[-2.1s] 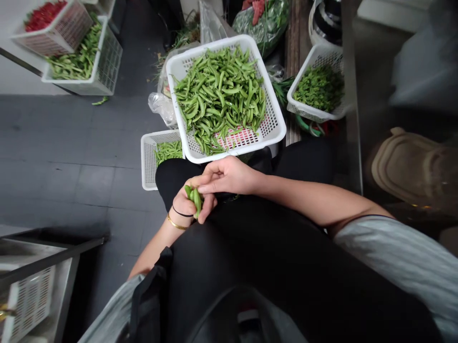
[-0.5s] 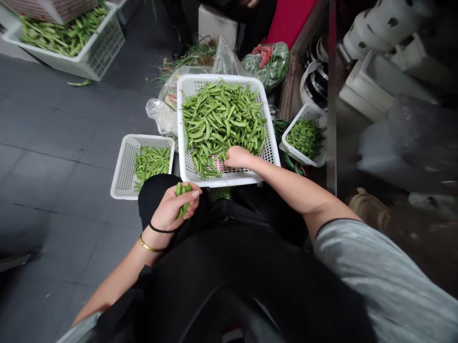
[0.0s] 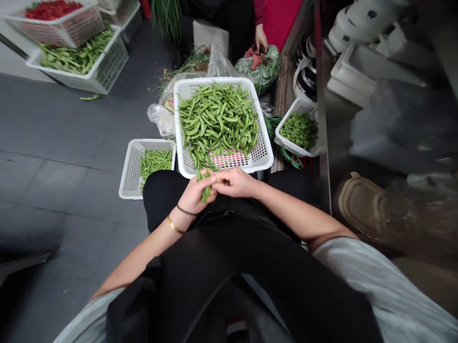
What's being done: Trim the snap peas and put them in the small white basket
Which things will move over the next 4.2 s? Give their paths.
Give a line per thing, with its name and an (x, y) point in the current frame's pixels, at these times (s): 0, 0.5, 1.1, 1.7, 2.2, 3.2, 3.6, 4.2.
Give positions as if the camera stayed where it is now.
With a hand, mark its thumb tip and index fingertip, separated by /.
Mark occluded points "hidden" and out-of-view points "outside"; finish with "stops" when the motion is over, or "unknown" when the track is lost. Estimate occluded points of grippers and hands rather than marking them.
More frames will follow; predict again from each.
bunch of green snap peas: (205, 185) (174, 141) (187, 167) (199, 198) (199, 197) (200, 198) (164, 180) (179, 169)
green snap pea pod: hidden hidden (208, 166) (210, 202) (212, 200) hidden hidden hidden
left hand: (217, 173)/(211, 175) (188, 134)/(182, 140) (203, 168)/(200, 165) (214, 193)/(210, 195) (216, 194)/(210, 194) (218, 204)/(214, 203) (170, 164)/(169, 169) (192, 161)/(193, 162)
right hand: (213, 183)/(221, 187) (224, 143)/(228, 148) (207, 163)/(210, 165) (213, 188)/(219, 189) (216, 184)/(218, 187) (215, 195)/(219, 196) (239, 198)/(234, 192) (212, 150)/(217, 155)

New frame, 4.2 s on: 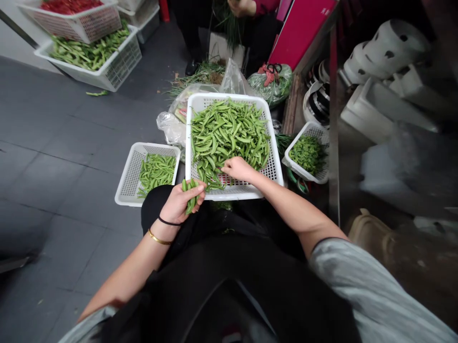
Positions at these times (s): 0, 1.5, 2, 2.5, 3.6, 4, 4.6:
bunch of green snap peas: (190, 194) (218, 203) (197, 198) (187, 207) (220, 202) (210, 217) (207, 217)
left hand: (206, 188)/(205, 186) (234, 198)/(228, 198) (206, 185)/(200, 186) (211, 208)/(210, 197) (237, 207)/(233, 197) (224, 215)/(225, 211) (224, 215)/(222, 206)
right hand: (222, 169)/(227, 174) (231, 182)/(231, 186) (251, 234)/(256, 239) (231, 220)/(239, 222) (229, 174)/(217, 165) (229, 202)/(224, 195) (228, 235)/(232, 239)

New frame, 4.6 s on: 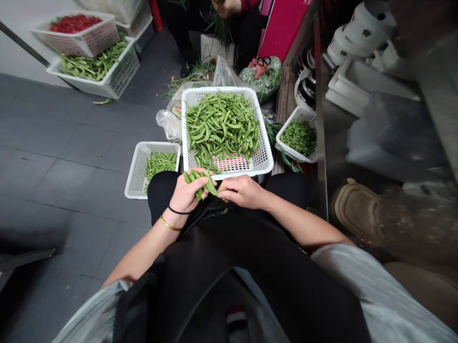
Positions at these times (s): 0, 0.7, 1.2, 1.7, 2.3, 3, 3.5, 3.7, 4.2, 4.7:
bunch of green snap peas: (198, 183) (205, 194) (152, 166) hidden hidden hidden hidden hidden hidden hidden
green snap pea pod: hidden hidden hidden hidden (209, 171) (212, 194) hidden hidden hidden hidden
left hand: (212, 180)/(211, 175) (219, 203)/(216, 200) (161, 152)/(160, 158) unknown
right hand: (216, 196)/(221, 201) (218, 197)/(225, 200) (233, 190)/(232, 193) (215, 170)/(217, 169) (213, 182)/(217, 183) (231, 178)/(234, 186) (217, 194)/(222, 198) (220, 176)/(222, 184) (215, 168)/(223, 171) (226, 160)/(229, 165)

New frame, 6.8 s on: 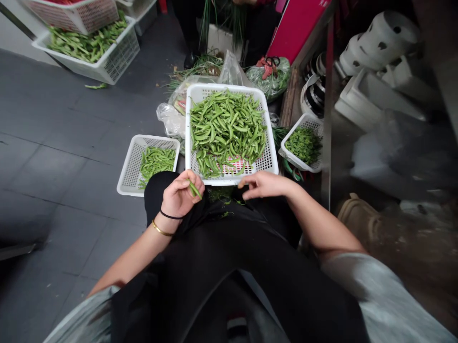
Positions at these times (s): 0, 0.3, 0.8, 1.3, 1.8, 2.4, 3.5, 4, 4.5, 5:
bunch of green snap peas: (194, 189) (194, 192) (200, 185) (208, 199) (212, 207) (201, 196) (208, 200) (196, 190) (213, 201) (211, 196)
green snap pea pod: hidden hidden (218, 191) (215, 212) hidden hidden hidden hidden hidden hidden
green snap pea pod: hidden hidden hidden hidden hidden hidden (223, 203) (215, 189) (221, 209) (213, 207)
left hand: (192, 181)/(191, 184) (206, 181)/(205, 183) (217, 182)/(212, 184) (226, 199)/(225, 199) (230, 216)/(223, 211) (210, 186)/(212, 182) (224, 198)/(220, 199) (211, 189)/(206, 185) (231, 202)/(227, 204) (229, 199)/(228, 200)
right hand: (241, 193)/(238, 187) (227, 165)/(229, 163) (222, 198)/(227, 199) (238, 200)/(238, 205) (224, 209)/(228, 212) (236, 173)/(238, 174) (228, 187)/(231, 192) (229, 196)/(229, 190) (231, 192)/(232, 200) (223, 192)/(226, 195)

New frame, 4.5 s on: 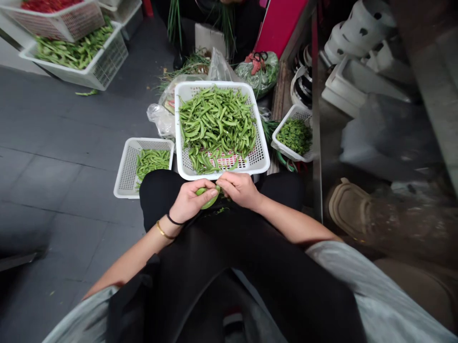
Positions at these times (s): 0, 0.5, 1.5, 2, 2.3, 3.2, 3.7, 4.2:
bunch of green snap peas: (202, 192) (199, 188) (195, 191) (193, 196) (187, 184) (176, 169) (193, 182) (198, 194)
green snap pea pod: hidden hidden (203, 195) (201, 213) (201, 189) hidden hidden hidden
green snap pea pod: hidden hidden hidden hidden hidden hidden (210, 184) (210, 204)
left hand: (218, 192)/(215, 195) (217, 189)/(217, 191) (204, 190)/(203, 195) (209, 200)/(209, 202) (195, 174)/(197, 180) (190, 170)/(192, 172) (210, 177)/(206, 178) (213, 196)/(215, 193)
right hand: (218, 183)/(221, 191) (211, 184)/(216, 187) (213, 207)/(224, 211) (208, 196)/(216, 202) (212, 178)/(211, 182) (234, 166)/(232, 165) (219, 191)/(216, 187) (224, 200)/(226, 202)

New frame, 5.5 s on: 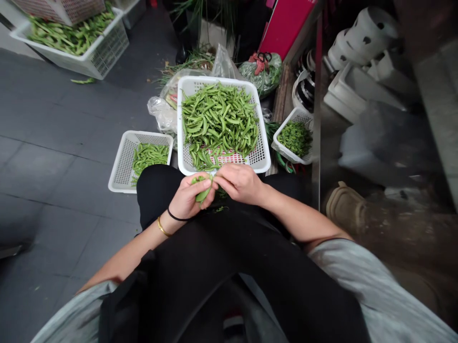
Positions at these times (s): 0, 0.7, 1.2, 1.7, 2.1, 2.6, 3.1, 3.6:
bunch of green snap peas: (201, 188) (183, 180) (188, 181) (188, 184) (191, 178) (201, 193) (191, 182) (172, 190)
green snap pea pod: hidden hidden hidden hidden (216, 166) (217, 194) stops
left hand: (212, 184)/(214, 189) (192, 173)/(189, 171) (206, 173)/(205, 175) (205, 175)/(203, 178) (209, 177)/(207, 171) (221, 194)/(219, 189) (210, 182)/(203, 178) (203, 197)/(201, 181)
right hand: (214, 183)/(217, 187) (235, 157)/(237, 157) (230, 158)/(232, 160) (229, 159)/(231, 158) (216, 164)/(222, 167) (222, 180)/(226, 185) (229, 184)/(228, 177) (224, 196)/(230, 201)

